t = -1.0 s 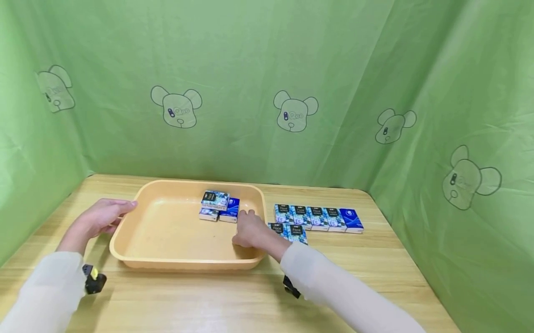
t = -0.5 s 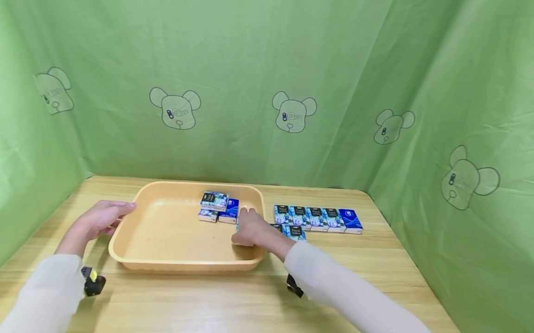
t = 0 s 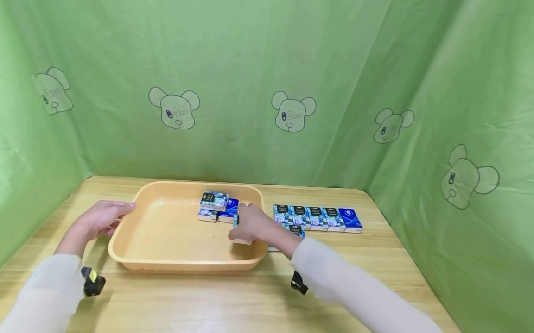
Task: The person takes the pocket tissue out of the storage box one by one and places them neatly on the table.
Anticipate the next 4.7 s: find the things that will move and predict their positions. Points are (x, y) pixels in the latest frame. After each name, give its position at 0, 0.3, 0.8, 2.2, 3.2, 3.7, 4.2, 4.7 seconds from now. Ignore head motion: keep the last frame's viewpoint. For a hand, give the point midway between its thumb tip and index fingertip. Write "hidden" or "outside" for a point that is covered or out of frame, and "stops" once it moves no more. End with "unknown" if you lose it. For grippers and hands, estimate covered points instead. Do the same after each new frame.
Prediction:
light blue floral tissue pack: (240, 230) (246, 217) (272, 211) (318, 235) stops
right hand: (250, 220) (255, 212) (279, 206) (322, 230) (320, 233) (319, 235) (320, 235) (327, 240)

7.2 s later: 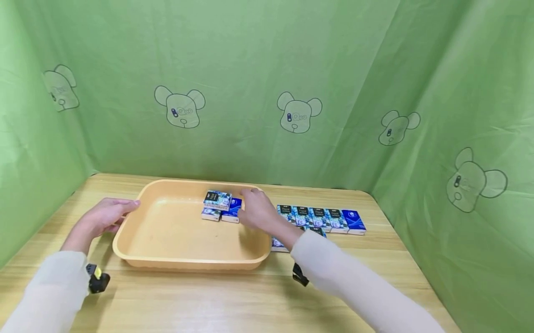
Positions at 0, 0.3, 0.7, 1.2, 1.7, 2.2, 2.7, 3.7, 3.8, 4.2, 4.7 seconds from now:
light blue floral tissue pack: (218, 200) (218, 200) (218, 200) (214, 199) (214, 200) (217, 203) (220, 207) (224, 211) stops
dark blue tissue pack: (232, 210) (232, 210) hidden hidden hidden hidden (235, 225) (241, 229) (242, 230) stops
right hand: (255, 200) (246, 195) (236, 193) (227, 200) (229, 203) (233, 206) (239, 209) (240, 216) stops

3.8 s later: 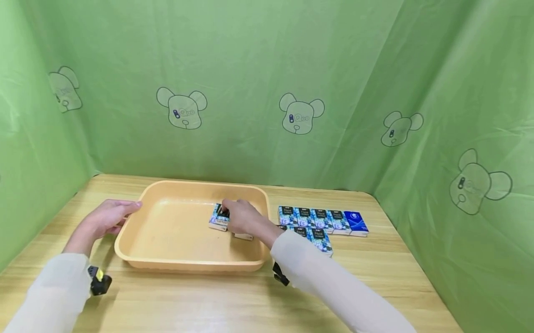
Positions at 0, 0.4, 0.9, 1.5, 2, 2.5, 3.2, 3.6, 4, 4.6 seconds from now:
light blue floral tissue pack: (226, 213) (227, 214) (228, 215) (228, 216) (229, 217) (236, 210) (259, 198) (280, 197) (298, 202) (324, 218)
right hand: (242, 218) (243, 221) (242, 219) (240, 218) (243, 217) (248, 210) (269, 198) (290, 199) (307, 202) (333, 213)

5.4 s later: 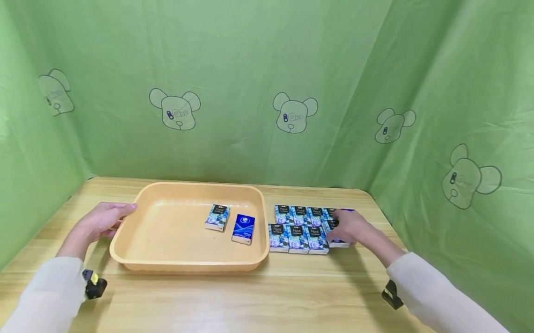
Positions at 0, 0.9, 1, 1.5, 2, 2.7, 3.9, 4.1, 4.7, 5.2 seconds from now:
right hand: (343, 227) (342, 232) (342, 233) (342, 233) (342, 233) (342, 234) (321, 208) (309, 202) (270, 200) (248, 213)

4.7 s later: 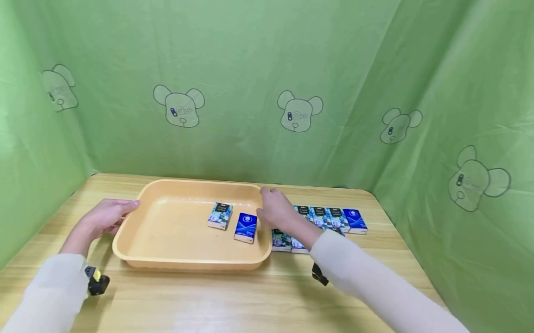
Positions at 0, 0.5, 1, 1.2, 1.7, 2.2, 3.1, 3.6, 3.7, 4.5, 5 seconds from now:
light blue floral tissue pack: (220, 216) (220, 216) (220, 216) (220, 216) (220, 221) (220, 224) (219, 225) (219, 226) stops
right hand: (273, 199) (251, 211) (229, 220) (227, 223) (228, 229) (228, 233) (228, 219) (230, 223) stops

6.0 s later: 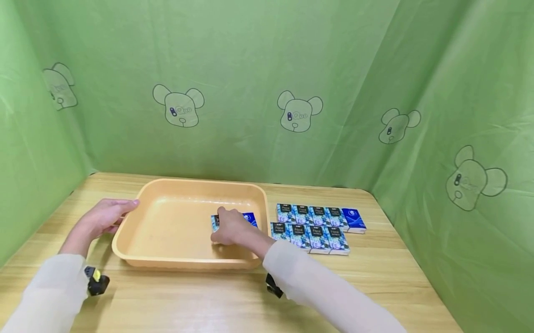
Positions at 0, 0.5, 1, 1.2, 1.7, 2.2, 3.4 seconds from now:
light blue floral tissue pack: (219, 227) (220, 216) (234, 204) (238, 203) (253, 197) (277, 195) (338, 219)
right hand: (232, 224) (232, 213) (244, 201) (248, 198) (265, 193) (286, 192) (346, 214)

